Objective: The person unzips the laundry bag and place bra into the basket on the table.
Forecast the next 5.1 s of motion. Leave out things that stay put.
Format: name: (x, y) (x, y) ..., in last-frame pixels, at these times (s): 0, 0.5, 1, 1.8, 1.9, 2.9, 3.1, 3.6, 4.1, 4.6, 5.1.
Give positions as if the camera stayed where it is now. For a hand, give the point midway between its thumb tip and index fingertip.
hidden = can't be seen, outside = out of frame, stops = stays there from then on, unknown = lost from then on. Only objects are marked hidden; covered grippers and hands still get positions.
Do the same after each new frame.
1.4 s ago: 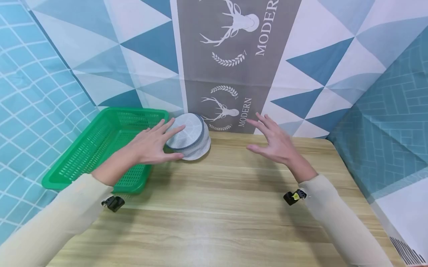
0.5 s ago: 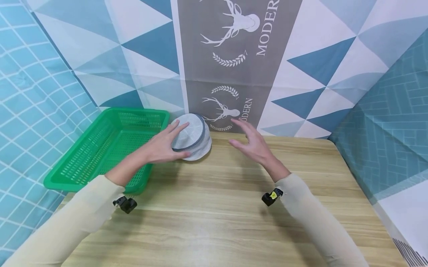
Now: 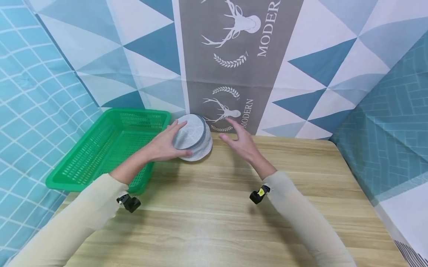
white round mesh laundry bag: (193, 137) (193, 137) (193, 137) (193, 137) (192, 137) (195, 138) (195, 139) (199, 142) (202, 145) stops
left hand: (184, 136) (184, 136) (184, 137) (185, 140) (184, 141) (182, 142) (183, 143) (188, 147) (191, 150) (182, 136) (182, 140)
right hand: (219, 125) (213, 127) (209, 128) (202, 131) (201, 132) (202, 138) (203, 139) (207, 143) (211, 146) (213, 137) (210, 138)

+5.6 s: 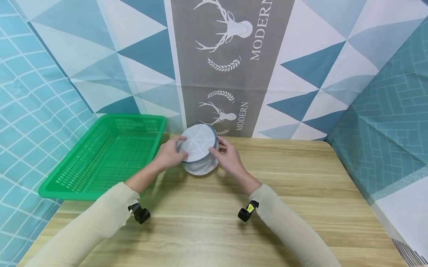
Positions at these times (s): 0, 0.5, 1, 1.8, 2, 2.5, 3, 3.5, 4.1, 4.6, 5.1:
white round mesh laundry bag: (199, 148) (204, 150) (209, 152) (218, 157) (221, 159) (227, 163) (231, 166) stops
left hand: (181, 145) (189, 147) (194, 151) (205, 157) (208, 159) (212, 165) (215, 170) (209, 163) (209, 154) (209, 159) (208, 160)
right hand: (209, 142) (215, 144) (222, 147) (232, 153) (235, 155) (242, 159) (246, 163) (248, 159) (234, 167) (237, 169) (242, 163)

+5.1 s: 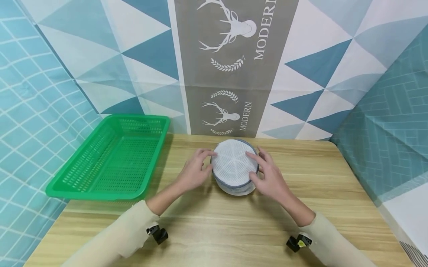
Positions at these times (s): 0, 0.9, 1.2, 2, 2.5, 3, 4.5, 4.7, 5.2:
left hand: (211, 160) (214, 157) (212, 164) (219, 155) (217, 159) (217, 160) (217, 158) (219, 158) (217, 161)

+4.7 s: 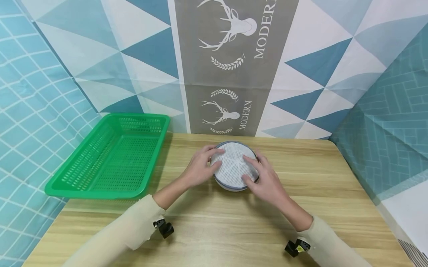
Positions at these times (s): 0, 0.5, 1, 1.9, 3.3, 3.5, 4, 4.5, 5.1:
left hand: (219, 157) (217, 160) (214, 159) (212, 158) (212, 164) (212, 164) (217, 170) (216, 172) (213, 171)

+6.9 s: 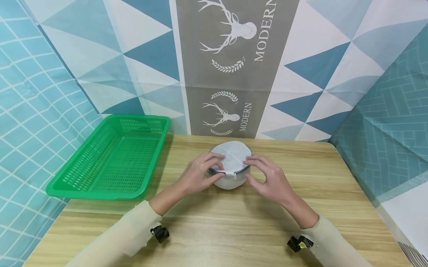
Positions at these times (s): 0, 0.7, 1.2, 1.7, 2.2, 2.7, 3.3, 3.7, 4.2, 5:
right hand: (242, 170) (236, 180) (233, 181) (235, 179) (237, 181) (233, 183) (234, 185) (232, 183) stops

